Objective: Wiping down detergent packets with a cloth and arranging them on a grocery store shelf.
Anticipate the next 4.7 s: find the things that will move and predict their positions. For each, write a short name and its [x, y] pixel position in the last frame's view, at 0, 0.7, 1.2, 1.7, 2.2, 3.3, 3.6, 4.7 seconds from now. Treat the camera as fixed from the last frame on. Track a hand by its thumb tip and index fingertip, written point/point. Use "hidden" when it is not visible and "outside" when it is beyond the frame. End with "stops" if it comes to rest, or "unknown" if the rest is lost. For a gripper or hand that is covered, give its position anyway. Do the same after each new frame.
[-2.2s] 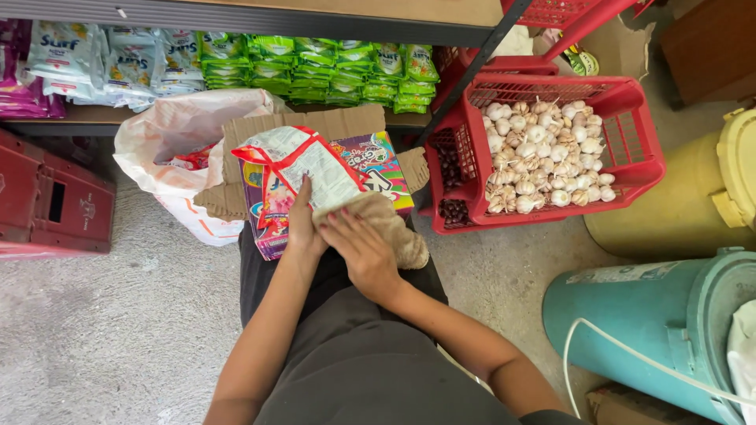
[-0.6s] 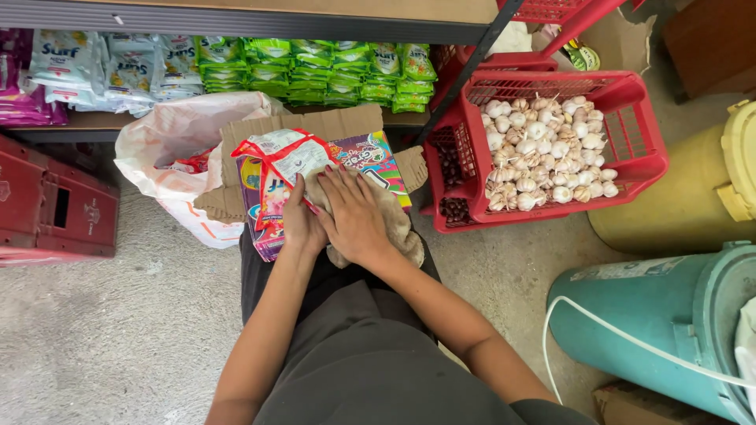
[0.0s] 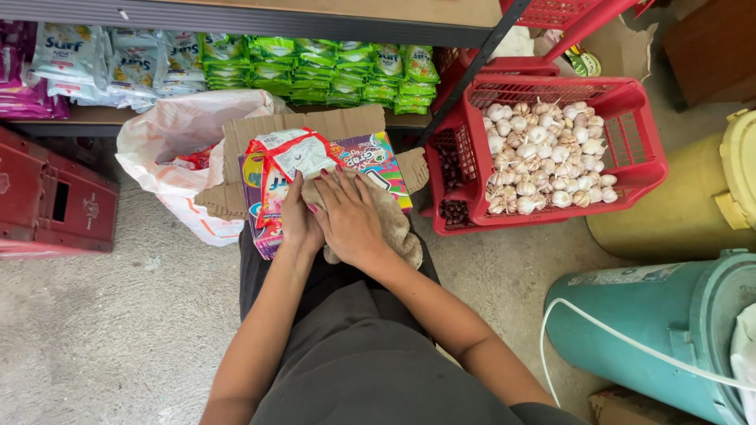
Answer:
strip of red and white Surf detergent sachets: [297, 164] [290, 161] [288, 162] [299, 166] [310, 170] [331, 167] [348, 180] [314, 170]
beige cloth: [384, 222] [374, 214] [372, 211] [375, 219] [359, 237] [437, 216] [419, 190] [358, 217]
left hand: [293, 175]/[320, 170] [290, 179]/[310, 170] [285, 178]/[309, 169] [295, 178]/[313, 173] [334, 189]/[335, 180] [250, 162]/[315, 131] [257, 168]/[347, 142] [262, 180]/[333, 156]
right hand: [312, 210]/[316, 179] [305, 202]/[309, 174] [305, 195]/[305, 174] [318, 224]/[318, 195] [368, 164]/[363, 162] [506, 197]/[499, 169] [442, 192]/[453, 120] [343, 194]/[335, 150]

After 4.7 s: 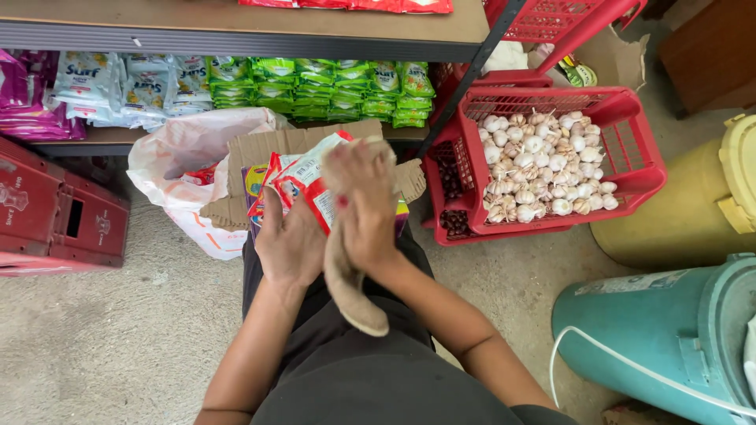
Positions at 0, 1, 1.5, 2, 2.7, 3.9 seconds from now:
strip of red and white Surf detergent sachets: [310, 181] [312, 183] [302, 175] [297, 175] [276, 173] [304, 173]
beige cloth: [352, 224] [385, 199] [373, 203] [368, 197] [352, 199] [369, 205]
left hand: [260, 191]/[328, 167] [290, 169]/[322, 162] [283, 173]/[314, 166] [283, 176]/[312, 167] [285, 185]/[310, 170] [281, 187]/[309, 173]
right hand: [337, 202]/[329, 161] [351, 191]/[350, 175] [330, 212]/[322, 182] [316, 173]/[308, 158] [289, 175]/[292, 157] [306, 232]/[315, 197]

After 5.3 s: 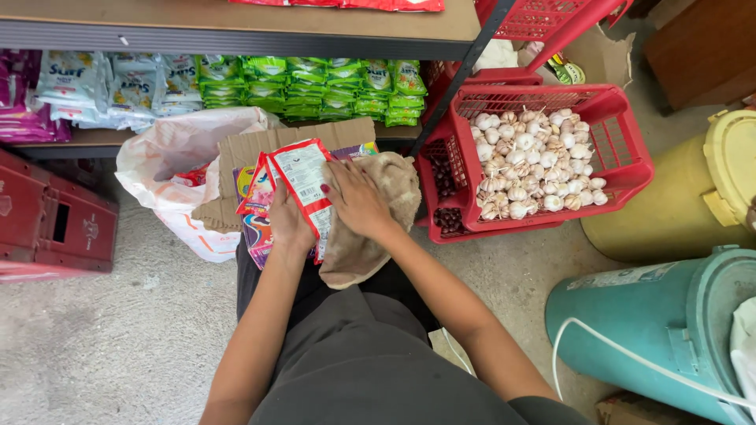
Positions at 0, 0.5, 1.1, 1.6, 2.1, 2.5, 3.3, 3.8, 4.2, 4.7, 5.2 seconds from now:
strip of red and white Surf detergent sachets: [302, 184] [313, 192] [318, 189] [292, 168] [298, 168] [292, 170] [305, 178] [306, 176] [312, 177] stops
left hand: [275, 179]/[303, 167] [291, 174]/[314, 169] [275, 169]/[313, 159] [275, 159]/[316, 154] [281, 169]/[316, 164] [286, 173]/[319, 171] [297, 170]/[318, 170] [302, 170]/[322, 173] [301, 170]/[321, 173] [310, 179]/[320, 175] [318, 197]/[311, 179]
right hand: [324, 188]/[330, 163] [357, 211]/[352, 193] [413, 176]/[401, 168] [312, 199]/[307, 177] [319, 230]/[304, 207] [306, 198]/[298, 177] [336, 231]/[322, 215] [323, 248]/[316, 241] [355, 240]/[343, 234] [342, 235]/[332, 235] [345, 233]/[335, 234]

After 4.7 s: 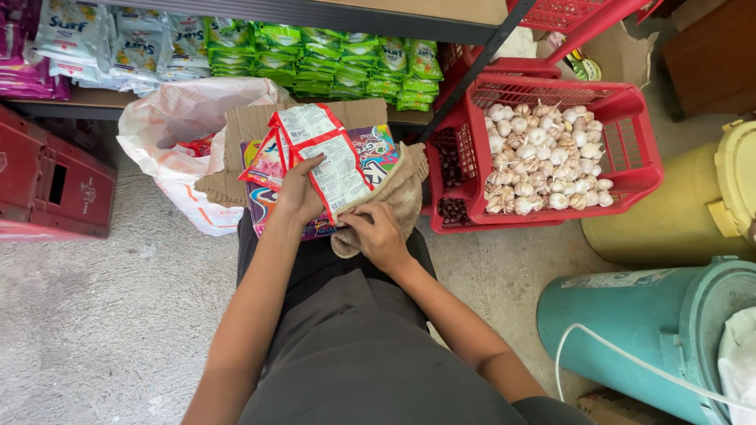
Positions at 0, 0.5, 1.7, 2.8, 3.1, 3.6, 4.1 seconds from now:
strip of red and white Surf detergent sachets: [321, 156] [321, 156] [319, 155] [315, 157] [304, 144] [310, 152] [313, 145]
left hand: [320, 156]/[330, 153] [327, 175]/[320, 157] [322, 182]/[320, 154] [319, 182]/[291, 147] [331, 179]/[328, 150] [272, 198]/[319, 163] [310, 178]/[323, 169]
right hand: [351, 216]/[340, 216] [354, 214]/[343, 214] [358, 210]/[348, 210] [373, 166]/[369, 159] [352, 202]/[337, 191] [365, 178]/[352, 172] [380, 167]/[370, 158]

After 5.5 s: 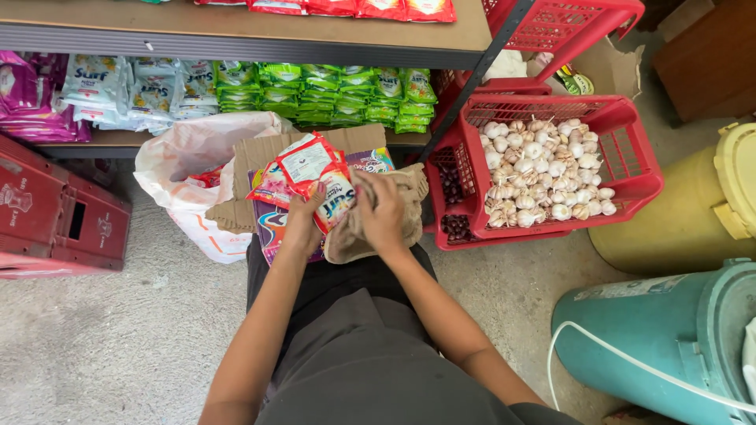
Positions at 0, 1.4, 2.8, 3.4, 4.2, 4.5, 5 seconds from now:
strip of red and white Surf detergent sachets: [312, 177] [313, 178] [318, 177] [316, 174] [325, 191] [323, 195] [322, 198]
beige cloth: [384, 215] [398, 213] [517, 141] [480, 167] [472, 166] stops
left hand: [322, 186]/[324, 185] [347, 213]/[345, 194] [350, 218]/[349, 194] [355, 212]/[353, 193] [368, 240]/[364, 217] [355, 246]/[354, 233] [351, 241]/[354, 236]
right hand: [356, 187]/[355, 170] [365, 192]/[355, 179] [571, 108]/[575, 99] [526, 122]/[537, 120] [378, 229]/[382, 217] [390, 227]/[392, 223] [371, 235]/[374, 229]

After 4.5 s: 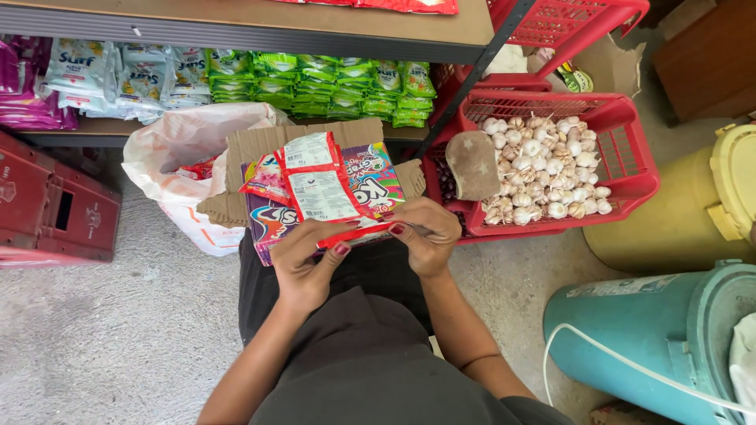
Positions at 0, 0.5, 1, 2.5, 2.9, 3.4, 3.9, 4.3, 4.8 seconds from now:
strip of red and white Surf detergent sachets: [321, 191] [320, 195] [322, 202] [380, 258] [360, 237] [347, 246] [346, 251] [345, 259] [347, 260]
left hand: [353, 244]/[352, 231] [349, 239]/[353, 234] [347, 262]/[351, 251] [339, 212]/[351, 197] [353, 267]/[361, 224] [368, 277]/[373, 267] [357, 278]/[362, 280] [359, 275]/[361, 270] [348, 274]/[342, 262]
right hand: [389, 225]/[391, 221] [369, 233]/[372, 227] [386, 258]/[377, 245] [516, 292]/[495, 292] [395, 236]/[396, 229] [385, 262]/[397, 213] [369, 271]/[372, 247] [364, 272]/[367, 252] [362, 267]/[365, 258]

